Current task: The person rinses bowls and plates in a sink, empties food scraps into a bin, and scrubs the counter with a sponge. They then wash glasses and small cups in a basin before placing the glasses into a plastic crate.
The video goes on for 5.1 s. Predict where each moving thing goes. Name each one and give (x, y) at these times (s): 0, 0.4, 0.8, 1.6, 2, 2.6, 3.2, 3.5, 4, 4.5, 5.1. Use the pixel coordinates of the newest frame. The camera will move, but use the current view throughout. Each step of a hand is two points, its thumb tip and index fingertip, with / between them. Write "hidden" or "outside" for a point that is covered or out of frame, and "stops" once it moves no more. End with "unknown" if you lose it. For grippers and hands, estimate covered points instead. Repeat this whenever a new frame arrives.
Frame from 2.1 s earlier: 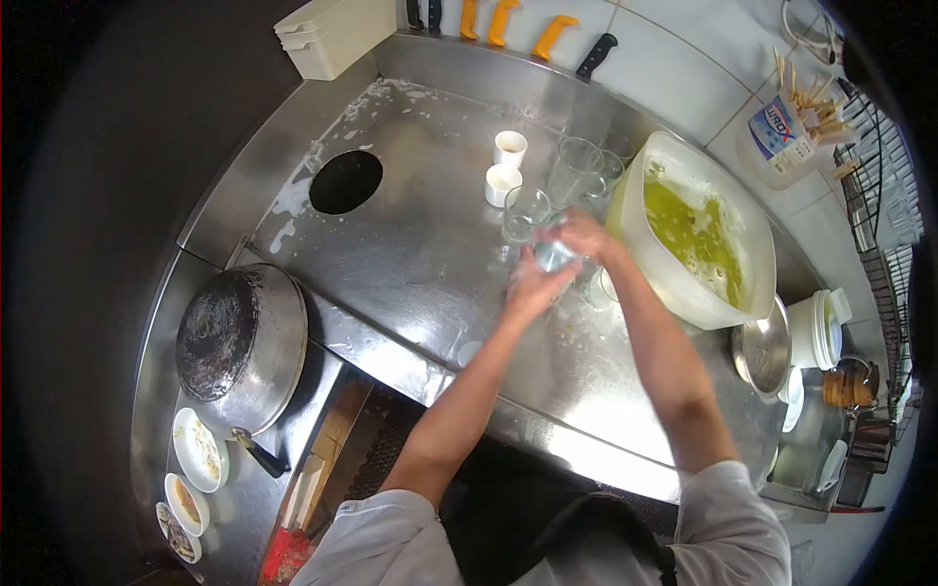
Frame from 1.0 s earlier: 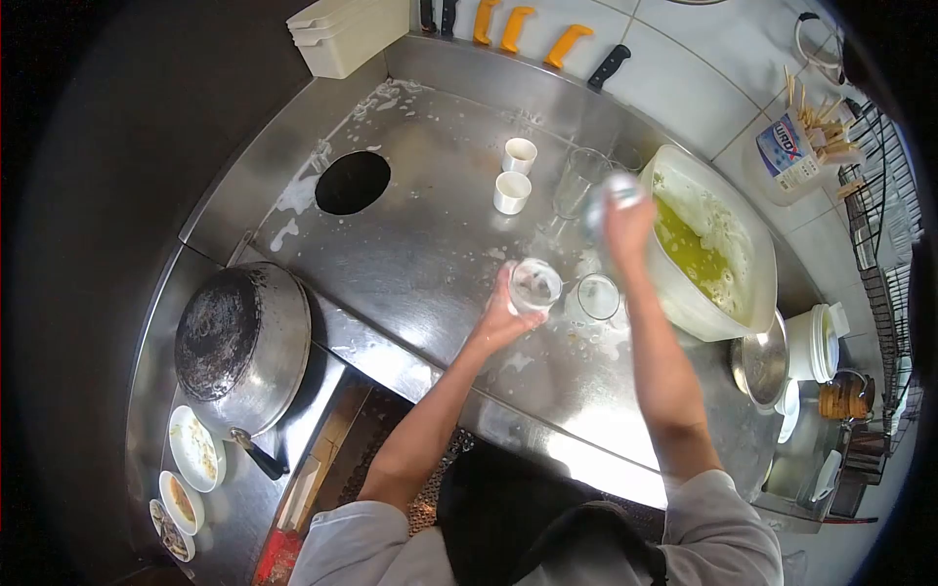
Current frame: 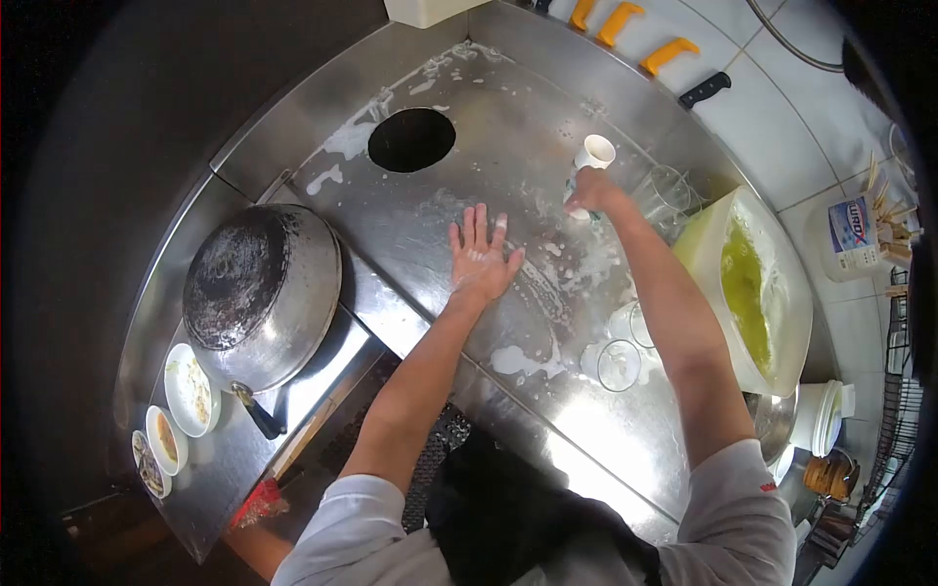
blue-green sponge: (575, 190) (599, 206) (603, 164) (567, 183) (764, 222) (743, 188) (636, 187) (570, 192) (757, 226) (725, 165) (577, 175)
small white cup: (580, 204) (570, 238) (578, 253) (605, 268) (617, 276) stops
small white cup with brown stain: (595, 154) (595, 154) (595, 154) (548, 224) (530, 263) (597, 307) stops
tall clear glass: (654, 196) (654, 196) (654, 196) (654, 196) (654, 196) (654, 196) (571, 211) (556, 200) (558, 210) (578, 281) (578, 281)
clear drinking glass: (680, 202) (680, 202) (680, 202) (680, 202) (680, 202) (680, 202) (680, 202) (680, 202) (680, 202) (680, 202) (576, 212)
left hand: (517, 249)/(499, 214) (561, 218)/(587, 235) (590, 272)/(576, 235) (539, 199)/(560, 213) (546, 289)/(527, 241) (515, 221)/(524, 200) (552, 238)/(548, 194) (569, 235)/(551, 178) (552, 252)/(555, 200) (532, 295)/(549, 257) (583, 203)/(569, 172)
right hand: (566, 207)/(580, 190) (583, 202)/(585, 212) (596, 151)/(611, 162) (546, 175)/(554, 186) (765, 196)/(759, 207) (740, 196)/(744, 181) (570, 219)/(582, 222) (567, 199)/(570, 202) (753, 207)/(764, 224) (720, 174)/(728, 164) (572, 164)/(578, 167)

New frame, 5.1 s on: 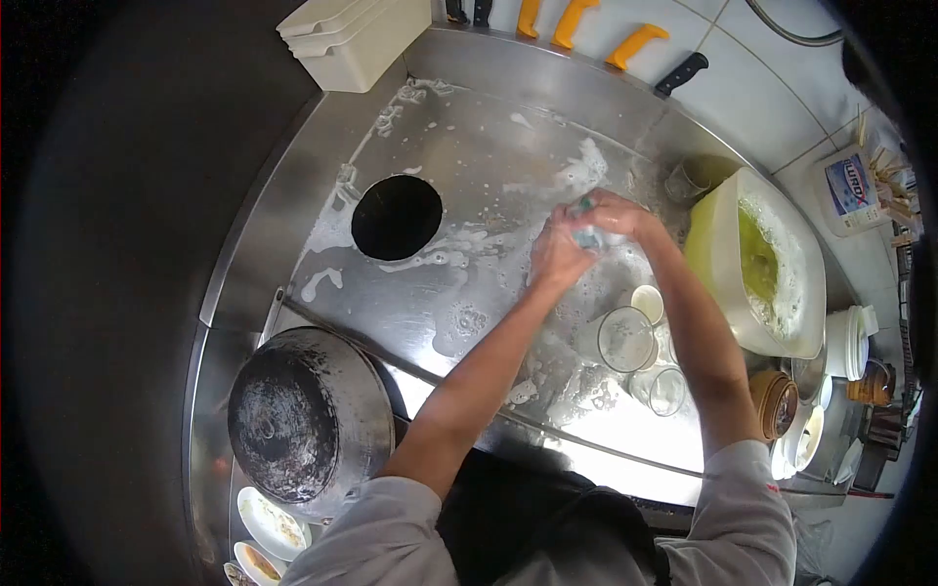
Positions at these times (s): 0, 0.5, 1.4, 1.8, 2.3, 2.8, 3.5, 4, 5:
blue-green sponge: (585, 220) (702, 155) (518, 177) (680, 171) hidden hidden hidden hidden hidden
clear drinking glass: (582, 237) (598, 245) (639, 260) stops
clear drinking glass: (684, 182) (688, 173) (516, 233) (508, 275) (533, 269) stops
left hand: (598, 247)/(575, 216) (607, 268)/(587, 218) (502, 210)/(534, 218) (527, 299)/(492, 251) (456, 276)/(426, 253) (443, 269)/(414, 251) stops
right hand: (579, 213)/(582, 207) (685, 150)/(703, 153) (501, 169)/(515, 182) (690, 148)/(689, 163) (729, 231)/(728, 232) (732, 227)/(729, 221) (731, 233)/(730, 230) (739, 240)/(736, 232) (728, 242)/(724, 234)

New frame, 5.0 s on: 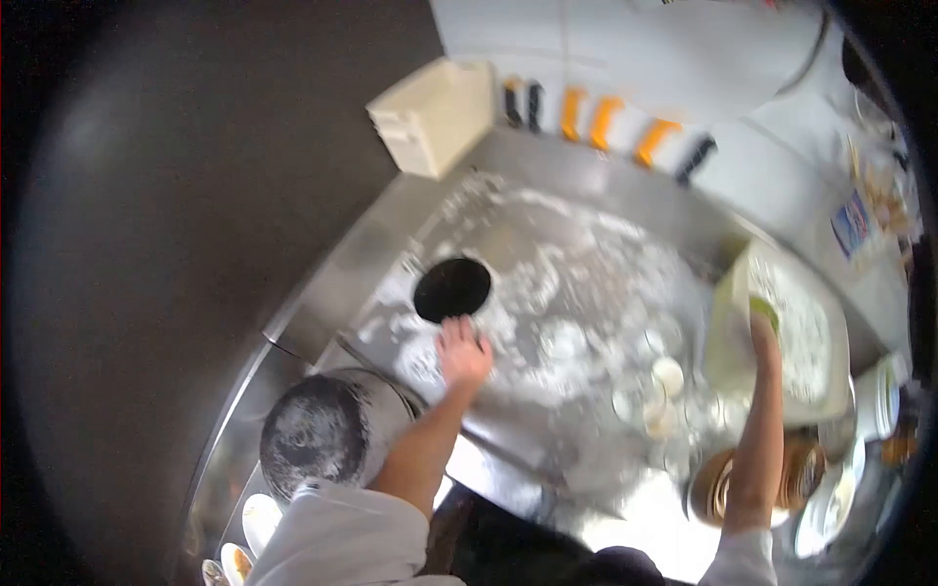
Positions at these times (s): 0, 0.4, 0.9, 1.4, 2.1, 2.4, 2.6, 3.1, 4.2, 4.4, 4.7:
right hand: (750, 315)/(747, 309) (759, 296)/(751, 308) (752, 304)/(752, 309) (755, 302)/(752, 306) (754, 298)/(750, 300) (757, 310)/(759, 295) (761, 308)/(759, 298) (766, 306)/(761, 296) (771, 305)/(765, 298) stops

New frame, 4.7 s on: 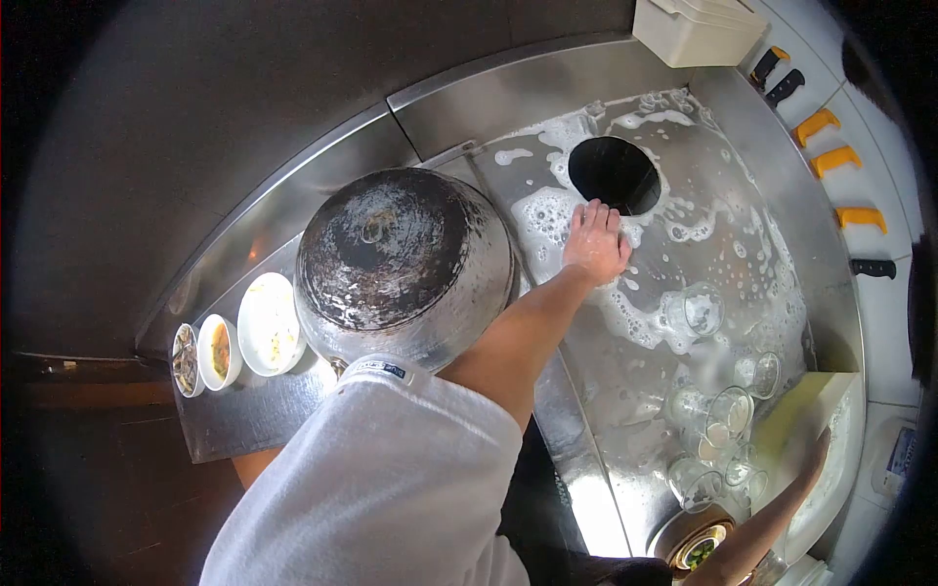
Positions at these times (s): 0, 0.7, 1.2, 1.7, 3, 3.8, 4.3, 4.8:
right hand: (826, 430)/(821, 421) (825, 424)/(823, 416) (825, 423)/(821, 411) (824, 424)/(821, 412) (824, 407)/(826, 398) (830, 404)/(832, 401) (825, 406)/(827, 403) (824, 407)/(825, 404)

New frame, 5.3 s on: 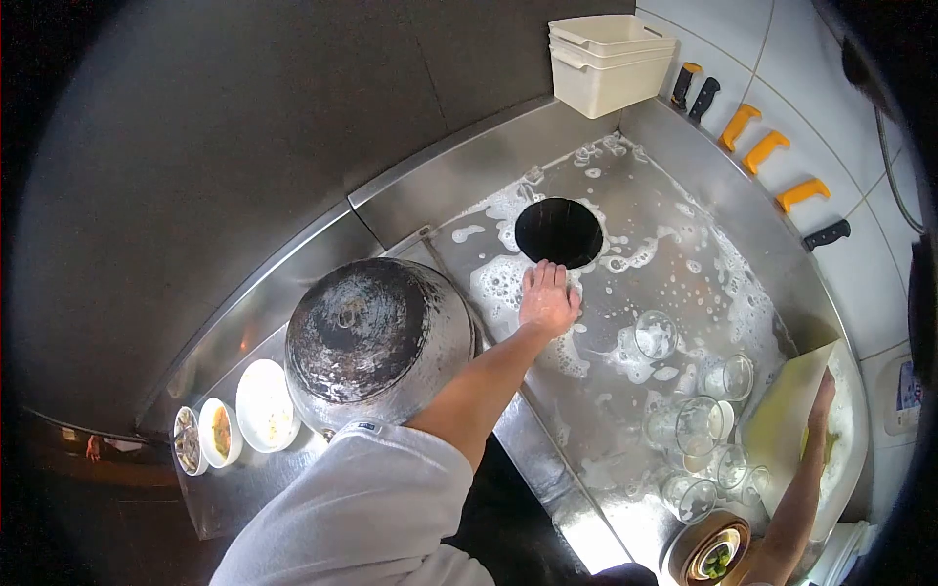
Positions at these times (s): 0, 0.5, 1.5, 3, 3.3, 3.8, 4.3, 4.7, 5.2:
tall clear glass: (687, 425) (687, 425) (687, 425) (686, 420) (702, 343) (722, 309) stops
clear drinking glass: (755, 481) (755, 481) (755, 481) (755, 481) (755, 481) (752, 482) (750, 484) (734, 487) (709, 507)
clear drinking glass: (727, 466) (727, 466) (727, 466) (727, 466) (727, 466) (727, 466) (730, 462) (726, 453) (700, 476)
clear drinking glass: (692, 497) (692, 497) (692, 497) (692, 497) (692, 497) (692, 497) (694, 493) (697, 489) (669, 514)
clear drinking glass: (728, 378) (728, 378) (728, 378) (728, 378) (728, 378) (728, 378) (728, 378) (734, 376) (696, 354)
clear drinking glass: (652, 335) (652, 335) (652, 335) (652, 335) (652, 335) (652, 335) (648, 333) (698, 400) (674, 403)
left hand: (573, 292)/(561, 267) (571, 292)/(559, 267) (573, 290)/(564, 267) (575, 290)/(566, 268) (575, 290)/(566, 268) (573, 290)/(564, 268) (640, 320)/(644, 310) (722, 378)/(744, 387) (678, 379)/(691, 390)
right hand: (814, 371)/(811, 368) (809, 380)/(808, 376) (799, 389)/(798, 383) (678, 453)/(684, 436) (695, 378)/(697, 365) (764, 437)/(784, 416) (711, 495)/(728, 481) (716, 486)/(717, 476) (689, 509)/(690, 500)

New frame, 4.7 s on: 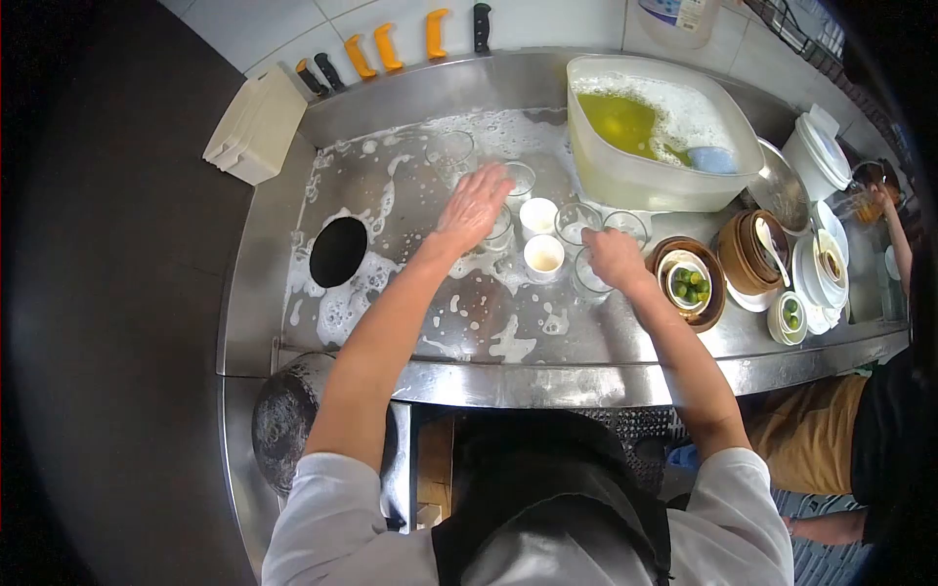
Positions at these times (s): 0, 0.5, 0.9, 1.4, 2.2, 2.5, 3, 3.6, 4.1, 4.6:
clear drinking glass: (624, 233) (620, 267) (581, 279) (566, 257) (548, 250) (547, 244) (541, 243) (537, 264) (535, 284) (583, 237)
clear drinking glass: (577, 226) (572, 261) (532, 275) (516, 244) (425, 260) (415, 249) (413, 244) stops
clear drinking glass: (592, 270) (589, 309) (548, 319) (529, 292) (464, 273) (453, 255) stops
clear drinking glass: (513, 183) (470, 208) (453, 260) (468, 267) (411, 297) (402, 289) stops
clear drinking glass: (491, 229) (481, 251) (469, 310) (485, 318) (452, 320) (449, 303) stops
left hand: (488, 197)/(509, 181) (468, 235)/(488, 229) (469, 291)/(479, 281) (493, 294)/(521, 281) (452, 304)/(457, 289) (449, 289)/(445, 273) (451, 287)/(444, 266) (452, 284)/(443, 266) (447, 283)/(441, 264) (442, 281)/(440, 262)
right hand: (599, 251)/(592, 245) (597, 288)/(590, 282) (560, 299)/(553, 287) (585, 250)/(585, 230) (538, 275)/(574, 234) (535, 269)/(572, 229) (529, 271)/(569, 224) (525, 287)/(561, 237) (530, 280)/(543, 261) (561, 234)/(581, 223)

